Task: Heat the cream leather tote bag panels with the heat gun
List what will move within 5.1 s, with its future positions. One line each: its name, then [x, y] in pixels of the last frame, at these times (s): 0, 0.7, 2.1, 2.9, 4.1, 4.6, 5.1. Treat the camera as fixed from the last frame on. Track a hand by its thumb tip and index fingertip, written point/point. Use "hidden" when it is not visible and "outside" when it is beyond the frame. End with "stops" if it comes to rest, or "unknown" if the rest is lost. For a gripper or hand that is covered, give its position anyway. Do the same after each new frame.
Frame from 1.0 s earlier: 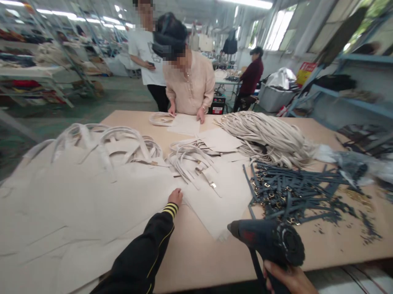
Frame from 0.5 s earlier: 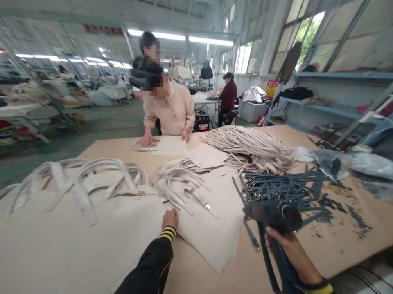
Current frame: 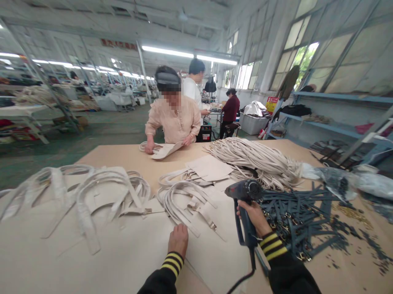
dark blue heat gun: [247, 197] [244, 225] [220, 224] outside [256, 226] [237, 208] [226, 204]
cream tote panel with buckle strap: [215, 243] [217, 244] [96, 195] hidden hidden hidden hidden
cream tote panel with buckle strap: hidden hidden [207, 250] [222, 242] [203, 242] [96, 195] [117, 201]
left hand: [181, 235]/[186, 233] [195, 232]/[199, 224] [170, 240]/[173, 240] [187, 232]/[188, 230] [187, 204]/[190, 204] [123, 218]/[124, 210] [176, 245]/[179, 237]
right hand: [239, 200]/[239, 206] [236, 237]/[236, 241] [213, 238]/[214, 243] outside [247, 235]/[246, 240] [230, 215]/[230, 219] [222, 215]/[223, 218]

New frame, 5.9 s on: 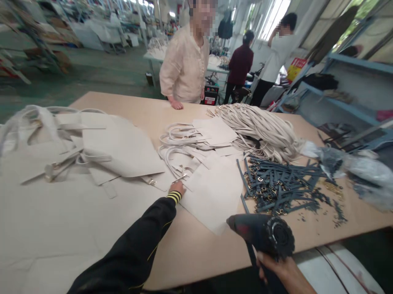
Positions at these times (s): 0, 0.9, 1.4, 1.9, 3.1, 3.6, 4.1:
dark blue heat gun: [264, 235] [219, 189] [224, 179] [232, 166] [279, 215] [220, 152] [232, 201]
cream tote panel with buckle strap: [212, 194] [104, 166] [120, 149] [120, 149] [120, 149] hidden hidden
cream tote panel with buckle strap: hidden [202, 174] [202, 174] [213, 188] [213, 187] [109, 176] [130, 218]
cream tote panel with buckle strap: hidden hidden hidden hidden hidden [202, 182] [208, 176]
left hand: [185, 189]/[182, 186] [135, 182]/[137, 176] [178, 186]/[180, 186] [206, 192]/[204, 189] [188, 176]/[188, 176] [66, 148]/[51, 143] [189, 170]/[189, 167]
right hand: [257, 248]/[257, 260] [216, 202]/[215, 207] [220, 188]/[219, 192] [225, 174]/[226, 175] [268, 222]/[262, 225] [213, 157]/[213, 161] [227, 211]/[226, 219]

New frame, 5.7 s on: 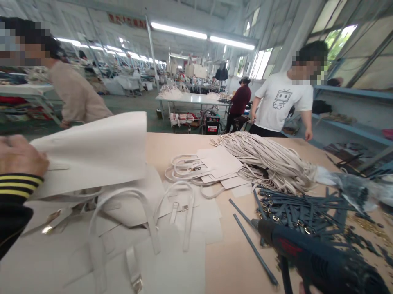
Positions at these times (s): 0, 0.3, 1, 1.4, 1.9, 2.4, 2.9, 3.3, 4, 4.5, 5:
dark blue heat gun: hidden hidden hidden [315, 257] [263, 193] [224, 207] outside outside [228, 200] [237, 192] [259, 189]
stack of cream tote panels: [218, 163] [218, 164] [233, 221] [226, 223] [229, 242] stops
cream tote panel with handle: hidden hidden hidden hidden [223, 235] [223, 235] [232, 227] [228, 231] [114, 226] [122, 252] [122, 252]
cream tote panel with handle: hidden hidden hidden hidden hidden hidden hidden hidden [211, 234] [218, 225] [225, 220]

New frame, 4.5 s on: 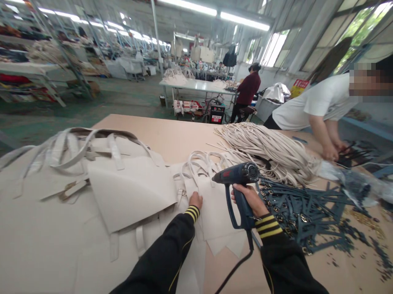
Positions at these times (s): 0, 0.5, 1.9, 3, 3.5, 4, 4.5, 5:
dark blue heat gun: [239, 178] [261, 177] [242, 214] [272, 208] [273, 274] [220, 198] [225, 180] [240, 168]
cream tote panel with handle: [218, 208] [224, 204] [121, 175] [136, 184] [136, 184] hidden hidden hidden
cream tote panel with handle: hidden hidden [217, 220] [220, 208] [222, 204] [126, 186] [139, 216] [139, 216]
cream tote panel with handle: hidden hidden hidden hidden hidden [200, 216] [206, 210] [212, 203]
left hand: [200, 196]/[200, 196] [203, 190]/[203, 190] [81, 166]/[72, 157] [194, 192]/[195, 190] [191, 179]/[194, 178] [141, 179]/[145, 173] [183, 188]/[185, 184] [187, 186]/[187, 183]
right hand: [235, 184]/[235, 190] [251, 181]/[252, 185] [238, 227]/[236, 232] [261, 215]/[263, 219] outside [214, 208]/[213, 212] [220, 187]/[221, 190] [234, 174]/[235, 179]

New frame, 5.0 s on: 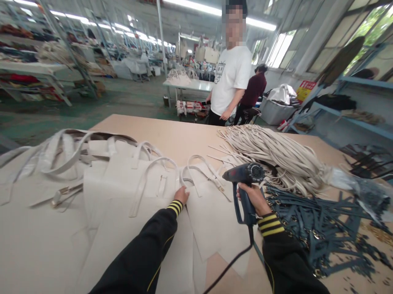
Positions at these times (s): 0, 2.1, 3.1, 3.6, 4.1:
dark blue heat gun: [246, 178] [234, 228] [244, 220] [250, 184] [254, 204]
cream tote panel with handle: [214, 214] [126, 189] [170, 186] stops
cream tote panel with handle: hidden [218, 230] [218, 230] [226, 224] [224, 223]
left hand: [187, 193]/[187, 190] [141, 214]/[154, 208] [185, 236]/[188, 231] [202, 210]/[203, 201] [205, 195]/[204, 193]
right hand: [239, 185]/[240, 190] [228, 245]/[228, 249] [239, 231]/[237, 233] [243, 192]/[244, 197] [246, 215]/[244, 216]

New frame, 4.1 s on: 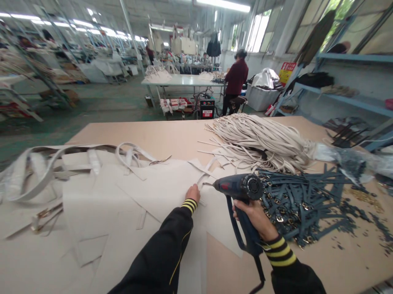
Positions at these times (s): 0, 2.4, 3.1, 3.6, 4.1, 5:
dark blue heat gun: [243, 191] hidden hidden outside [287, 243] [282, 212]
cream tote panel with handle: [220, 214] [79, 161] stops
small cream leather panel: hidden [173, 179] [182, 130] [182, 163] stops
cream tote panel with handle: hidden hidden outside [263, 238] [250, 271] [237, 268]
left hand: [199, 191]/[198, 189] [210, 180]/[208, 187] [295, 113]/[265, 126] [252, 284]/[248, 288] [213, 278]/[214, 263] [204, 244]/[204, 241]

